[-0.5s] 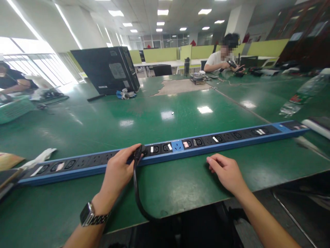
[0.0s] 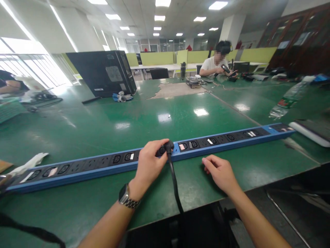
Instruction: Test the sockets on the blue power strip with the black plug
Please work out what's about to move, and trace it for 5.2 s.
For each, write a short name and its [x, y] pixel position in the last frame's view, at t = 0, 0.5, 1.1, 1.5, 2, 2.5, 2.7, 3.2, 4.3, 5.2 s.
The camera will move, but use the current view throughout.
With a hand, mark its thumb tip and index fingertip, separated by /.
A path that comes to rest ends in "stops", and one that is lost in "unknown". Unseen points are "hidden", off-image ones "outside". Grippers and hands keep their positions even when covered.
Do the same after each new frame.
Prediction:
black plug with thick cable: [169, 147] [173, 148] [207, 140] [205, 140] [230, 120] [243, 134] [244, 131] [248, 124] [145, 147] [171, 147]
left hand: [167, 151]/[168, 143] [172, 152]/[175, 144] [172, 159]/[168, 143] [173, 159]/[168, 143] [173, 158]/[168, 143] [173, 159]/[168, 143] [172, 158]/[167, 143] [178, 159]/[172, 138] [150, 151]/[146, 141] [170, 150]/[173, 141]
right hand: [203, 159]/[205, 169] [194, 150]/[193, 161] [215, 139]/[216, 146] [210, 138]/[212, 145] [237, 119]/[235, 130] [246, 128]/[252, 137] unknown

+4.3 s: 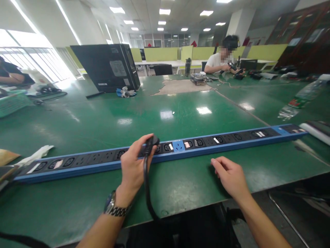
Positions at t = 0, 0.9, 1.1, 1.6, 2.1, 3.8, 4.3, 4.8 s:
black plug with thick cable: [151, 144] [177, 145] [178, 145] [211, 140] [210, 140] [217, 143] [216, 143] [243, 137]
left hand: [155, 148]/[152, 137] [175, 148]/[179, 139] [178, 156]/[175, 139] stops
right hand: [211, 162]/[213, 172] [178, 140]/[181, 153] [179, 144]/[178, 156] [216, 136]/[217, 146] [214, 137]/[215, 147] [220, 145]/[218, 157] [220, 146]/[217, 158] [243, 138]/[239, 150]

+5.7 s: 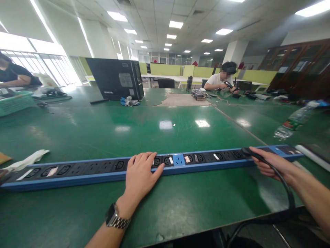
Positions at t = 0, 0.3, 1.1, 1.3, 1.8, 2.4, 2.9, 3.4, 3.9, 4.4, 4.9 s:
black plug with thick cable: [246, 152] [248, 149] [191, 161] [134, 158] [139, 161] [178, 158] [179, 157] [181, 159] [209, 140] [212, 154] [210, 156]
left hand: [161, 163]/[156, 154] [161, 163]/[156, 154] [179, 173]/[177, 149] [146, 157]/[142, 145] [146, 161]/[144, 154] [174, 160]/[179, 151] [176, 160]/[182, 151] [178, 163]/[181, 154] [176, 171]/[174, 154] stops
right hand: [250, 146]/[257, 159] [252, 144]/[260, 155] [214, 158]/[211, 166] [210, 170]/[203, 174] [211, 179]/[212, 190] [211, 176]/[214, 189] [209, 177]/[212, 190] [209, 175]/[211, 186] [212, 141]/[208, 161] [216, 151]/[221, 166] [211, 153]/[216, 167]

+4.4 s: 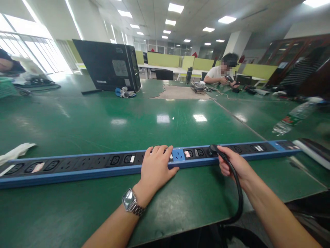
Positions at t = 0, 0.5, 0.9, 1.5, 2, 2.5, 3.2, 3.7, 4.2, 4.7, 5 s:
black plug with thick cable: [213, 149] [211, 152] [256, 140] [251, 148] [183, 166] [135, 155] [179, 153] [180, 154] [215, 149] [209, 152] [244, 129]
left hand: [176, 166]/[173, 148] [176, 166]/[173, 148] [175, 166]/[173, 148] [176, 166]/[174, 148] [188, 161]/[185, 138] [144, 157]/[142, 148] [181, 157]/[183, 147] [179, 165]/[178, 145] stops
right hand: [217, 147]/[222, 162] [212, 149]/[217, 163] [262, 141]/[259, 149] [251, 146]/[256, 155] [225, 163]/[214, 159] [219, 174]/[220, 180] [218, 177]/[219, 186] [186, 147]/[188, 163] [217, 146]/[222, 159] [212, 150]/[214, 160] [246, 128]/[243, 140]

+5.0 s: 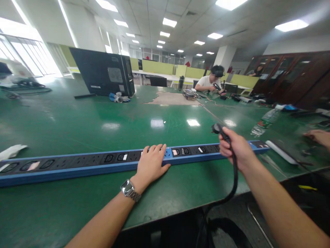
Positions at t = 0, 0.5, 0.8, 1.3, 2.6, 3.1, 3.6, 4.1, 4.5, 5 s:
black plug with thick cable: [217, 129] [225, 144] [229, 140] [118, 151] [130, 152] [130, 153] [166, 151] [199, 130] [196, 148] [232, 129]
left hand: [168, 163]/[167, 145] [168, 163]/[166, 146] [169, 163]/[167, 144] [129, 150]/[126, 143] [137, 155]/[137, 150] [135, 153]/[136, 145] [168, 155]/[171, 146] [169, 163]/[166, 147] stops
right hand: [219, 128]/[217, 137] [228, 142]/[231, 149] [232, 137]/[233, 145] [181, 158]/[182, 165] [180, 164]/[183, 175] [180, 164]/[183, 175] [180, 161]/[182, 172] [203, 137]/[204, 148] [199, 152]/[203, 161] [238, 134]/[236, 143]

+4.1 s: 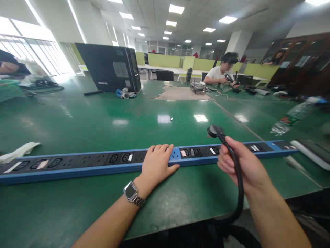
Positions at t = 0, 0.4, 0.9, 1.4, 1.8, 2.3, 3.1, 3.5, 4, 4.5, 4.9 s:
black plug with thick cable: [215, 132] [209, 150] [255, 130] [246, 146] [248, 148] [120, 146] [173, 153] [176, 153] [210, 150] [206, 148] [209, 149]
left hand: [177, 166]/[174, 147] [178, 165]/[174, 147] [178, 165]/[175, 147] [178, 165]/[174, 147] [178, 165]/[174, 146] [137, 147]/[130, 133] [175, 157]/[175, 147] [173, 161]/[173, 144] [174, 165]/[172, 147] stops
right hand: [221, 139]/[221, 154] [213, 154]/[217, 166] [264, 137]/[261, 147] [253, 148]/[261, 158] [256, 149]/[263, 159] [207, 163]/[204, 172] [205, 171]/[208, 184] [179, 153]/[176, 167] [217, 149]/[217, 161] [209, 148]/[212, 163] [214, 147]/[217, 161]

